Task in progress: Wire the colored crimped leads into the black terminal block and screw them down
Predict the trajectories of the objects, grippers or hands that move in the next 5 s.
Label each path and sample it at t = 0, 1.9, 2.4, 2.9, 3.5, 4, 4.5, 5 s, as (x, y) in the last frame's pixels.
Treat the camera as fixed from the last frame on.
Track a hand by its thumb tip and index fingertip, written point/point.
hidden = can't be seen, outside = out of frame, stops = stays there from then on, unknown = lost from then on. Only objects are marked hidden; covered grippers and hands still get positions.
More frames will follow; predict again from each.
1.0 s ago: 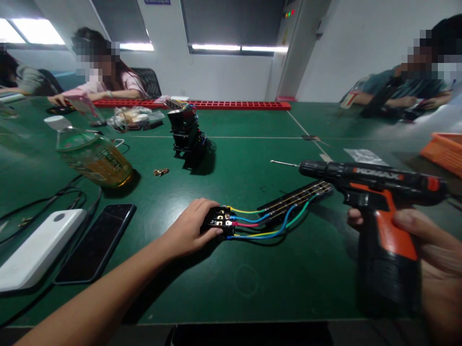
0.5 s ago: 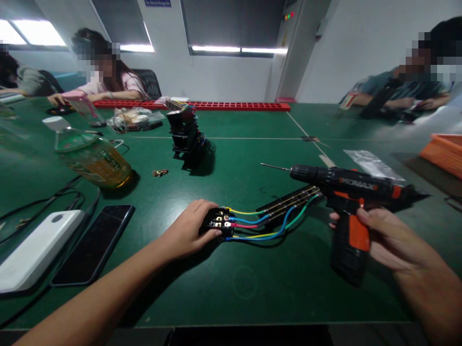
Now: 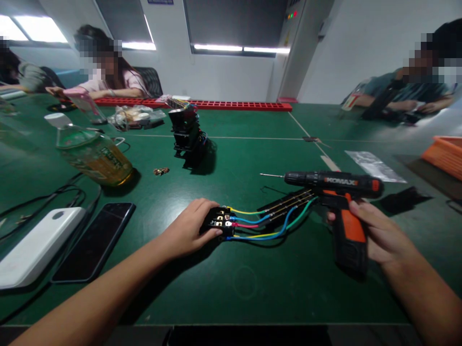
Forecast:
black and orange cordless drill: (342, 202) hidden (325, 199) stops
colored crimped wire leads: (256, 225) (256, 225) (256, 225) (256, 225) (256, 225) (256, 225) (246, 223) (242, 223)

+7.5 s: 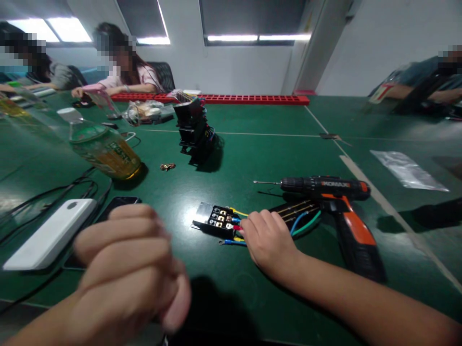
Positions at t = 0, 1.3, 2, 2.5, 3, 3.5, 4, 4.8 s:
left hand: (197, 246)/(182, 258) (184, 180)/(172, 177) (188, 175)/(169, 164) (187, 176)/(172, 163) (193, 182)/(182, 174) (195, 186)/(196, 186) (198, 191)/(201, 189) (199, 193)/(198, 194)

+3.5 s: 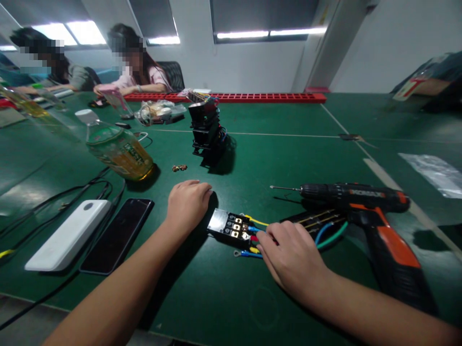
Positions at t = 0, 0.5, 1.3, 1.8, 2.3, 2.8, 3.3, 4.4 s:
small brass screw: hidden (213, 197) (211, 198) (213, 199) (222, 208) (228, 216) (230, 223) (233, 228)
left hand: (209, 190)/(210, 190) (212, 196)/(215, 193) (213, 198)/(212, 199) (213, 198)/(213, 199) (220, 208)/(225, 205) (229, 216)/(225, 214) (233, 223)/(227, 221) (235, 228)/(229, 226)

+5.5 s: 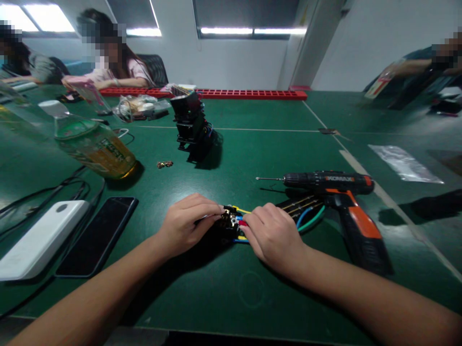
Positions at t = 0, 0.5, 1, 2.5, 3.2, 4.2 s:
small brass screw: (224, 213) (225, 211) (224, 216) (228, 219) (233, 219) (236, 223)
left hand: (218, 214)/(224, 215) (217, 215)/(227, 215) (219, 215)/(224, 215) (224, 219)/(226, 217) (227, 220)/(233, 219) (231, 223)/(235, 223)

